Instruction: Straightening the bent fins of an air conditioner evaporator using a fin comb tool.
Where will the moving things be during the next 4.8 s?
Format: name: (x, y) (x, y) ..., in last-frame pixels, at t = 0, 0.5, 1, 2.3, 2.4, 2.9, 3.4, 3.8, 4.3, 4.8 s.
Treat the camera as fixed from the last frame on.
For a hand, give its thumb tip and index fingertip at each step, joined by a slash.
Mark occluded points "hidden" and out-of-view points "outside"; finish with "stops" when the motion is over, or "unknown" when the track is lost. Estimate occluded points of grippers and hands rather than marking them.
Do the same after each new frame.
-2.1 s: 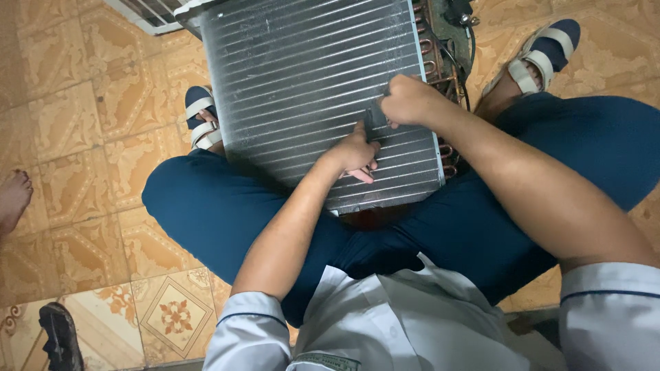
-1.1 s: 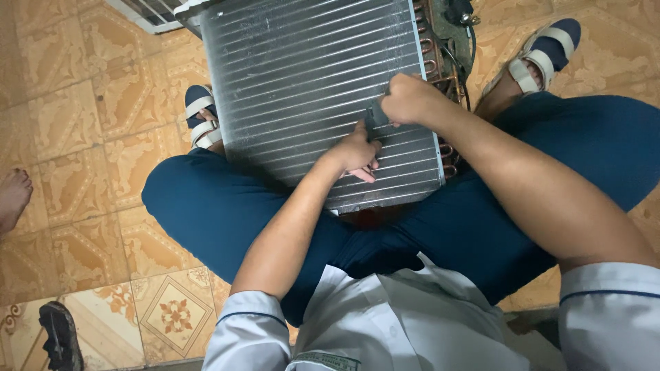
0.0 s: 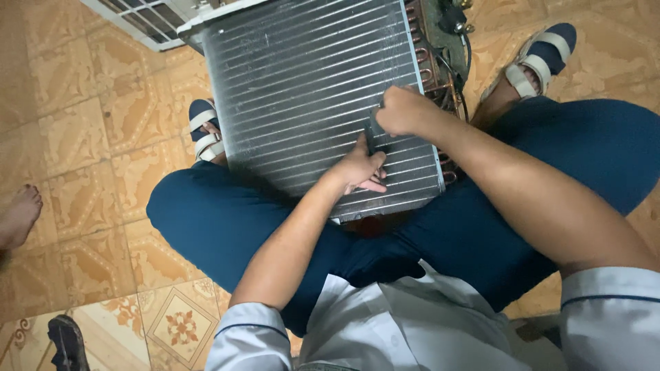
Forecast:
narrow dark metal blade tool: (370, 139) (371, 138) (374, 140) (375, 141) (375, 141) (369, 135) (368, 134) (368, 132) (366, 125) (366, 122)
left hand: (383, 154)/(366, 137) (383, 155)/(363, 137) (381, 163)/(365, 142) (383, 162)/(368, 139) (381, 160)/(366, 138) (379, 153)/(364, 135) (378, 154)/(363, 135) (377, 152)/(363, 132) (376, 143)/(362, 125) (374, 141)/(359, 121)
right hand: (383, 115)/(392, 130) (387, 116)/(391, 122) (388, 117)/(390, 131) (387, 118)/(391, 131) (388, 119)/(391, 132) (389, 122)/(386, 126) (390, 113)/(392, 126) stops

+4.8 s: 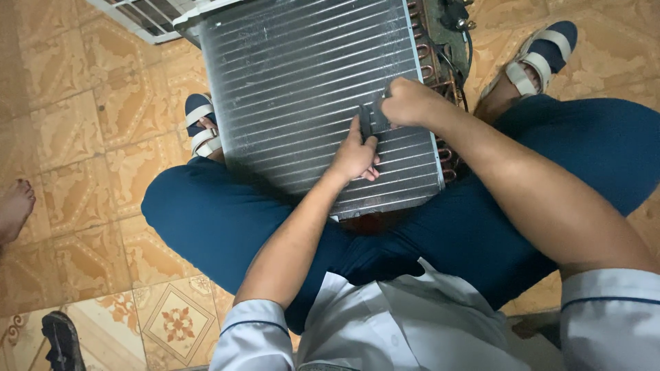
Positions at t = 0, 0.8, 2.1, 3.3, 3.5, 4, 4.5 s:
right hand: (391, 108)/(396, 127) (389, 105)/(393, 119) (388, 107)/(392, 121) (387, 104)/(394, 119) (386, 104)/(392, 121) (384, 103)/(394, 108) (382, 102)/(392, 109)

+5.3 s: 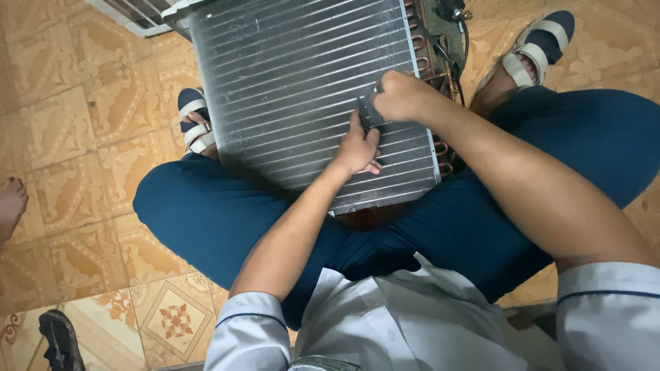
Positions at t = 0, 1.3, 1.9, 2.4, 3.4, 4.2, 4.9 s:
right hand: (385, 100)/(388, 107) (382, 95)/(380, 94) (381, 92)/(381, 92) (376, 88)/(378, 94) (383, 85)/(386, 89) (381, 89)/(383, 92) (382, 86)/(388, 107)

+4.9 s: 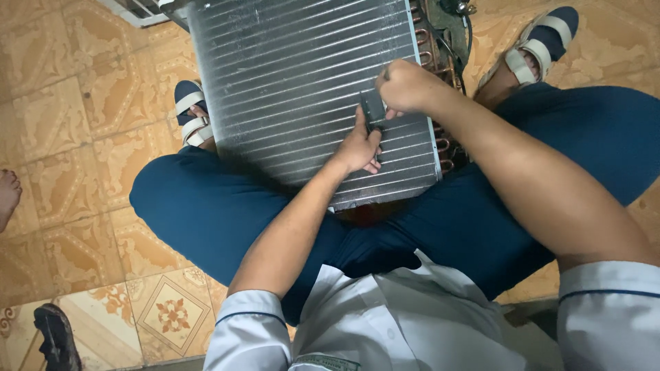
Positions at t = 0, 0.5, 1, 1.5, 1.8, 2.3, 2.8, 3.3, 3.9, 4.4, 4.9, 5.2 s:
right hand: (382, 83)/(388, 104) (381, 85)/(386, 104) (376, 93)/(372, 97) (384, 79)/(388, 91) (383, 78)/(385, 81) (383, 80)/(383, 85) (379, 84)/(372, 87) (383, 83)/(387, 101) (385, 82)/(384, 92) (379, 81)/(382, 87) stops

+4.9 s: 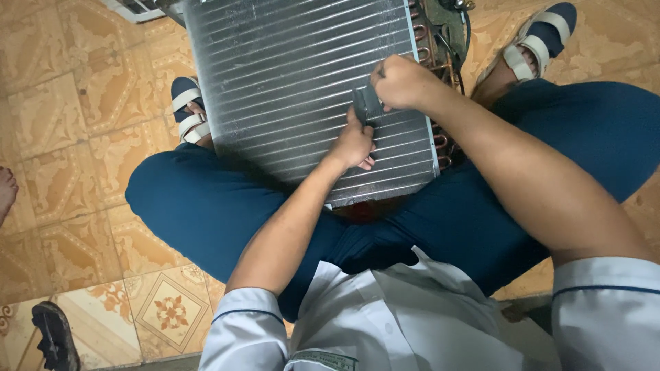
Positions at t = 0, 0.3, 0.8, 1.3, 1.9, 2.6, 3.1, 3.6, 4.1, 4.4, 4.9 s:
left hand: (367, 128)/(353, 103) (368, 129)/(354, 107) (370, 133)/(354, 110) (371, 132)/(355, 110) (372, 137)/(359, 120) (369, 138)/(359, 114) (368, 137)/(355, 114) (369, 137)/(355, 113) (365, 133)/(355, 111) (364, 132)/(355, 113) (365, 128)/(353, 105)

